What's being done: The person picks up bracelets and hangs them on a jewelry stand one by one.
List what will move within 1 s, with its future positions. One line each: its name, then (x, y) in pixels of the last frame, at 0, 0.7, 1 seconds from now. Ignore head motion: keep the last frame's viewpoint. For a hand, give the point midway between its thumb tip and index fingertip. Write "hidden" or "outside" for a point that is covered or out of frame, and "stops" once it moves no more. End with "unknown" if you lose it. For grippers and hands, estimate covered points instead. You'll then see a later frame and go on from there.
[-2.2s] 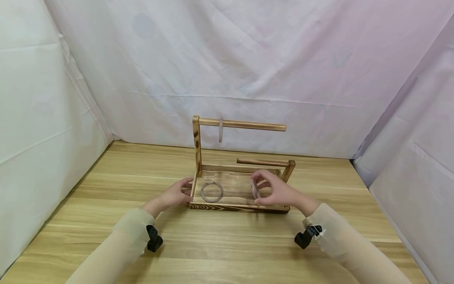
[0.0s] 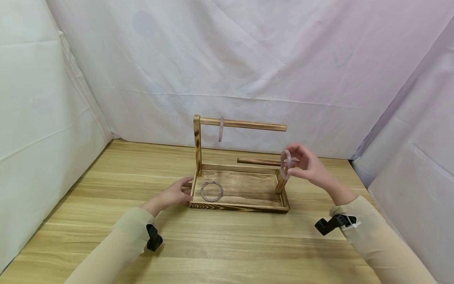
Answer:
translucent pale pink bangle: (285, 164) (291, 149) (292, 146)
right hand: (287, 160) (293, 146) (293, 142)

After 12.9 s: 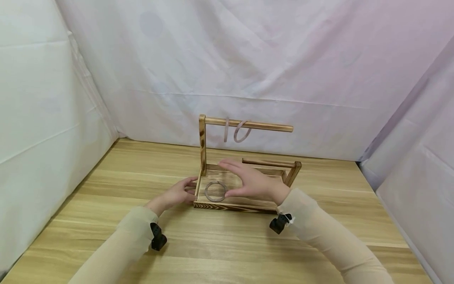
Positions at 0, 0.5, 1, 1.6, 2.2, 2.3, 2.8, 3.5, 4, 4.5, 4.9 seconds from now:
right hand: (221, 180) (216, 184) (213, 188) (211, 189) (209, 192) (209, 193) (209, 193) (211, 190) (212, 189) (215, 188) (217, 188)

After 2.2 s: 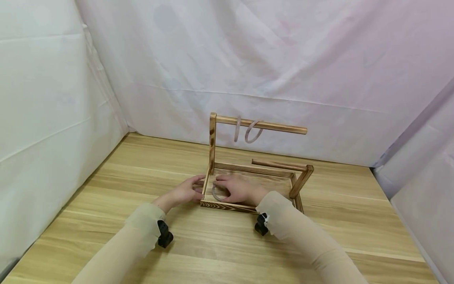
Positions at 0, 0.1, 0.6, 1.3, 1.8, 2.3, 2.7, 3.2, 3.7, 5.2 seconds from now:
translucent pale lilac bangle: (222, 191) (222, 191) (220, 190) (220, 188) (221, 187) (225, 187) (227, 186) (229, 187) (233, 188) (250, 186)
right hand: (216, 192) (216, 192) (216, 193) (218, 190) (220, 188) (223, 188) (225, 188) (227, 188) (232, 188) (248, 186)

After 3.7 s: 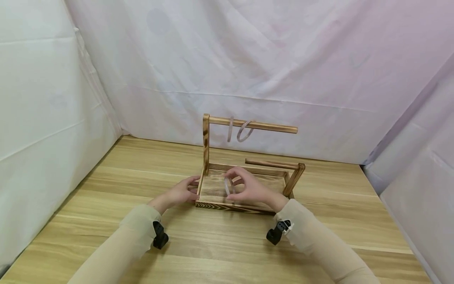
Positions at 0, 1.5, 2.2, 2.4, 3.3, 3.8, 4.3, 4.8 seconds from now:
translucent pale lilac bangle: (227, 187) (243, 185) (255, 183) (257, 180) (269, 166) (279, 159) (287, 155) (296, 151)
right hand: (226, 188) (242, 185) (253, 179) (256, 177) (269, 162) (281, 153) (290, 149) (299, 145)

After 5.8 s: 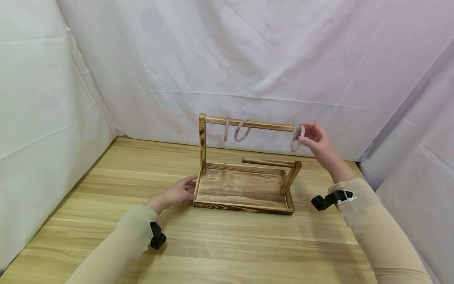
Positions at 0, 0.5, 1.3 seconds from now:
right hand: (302, 132) (301, 129) (298, 124)

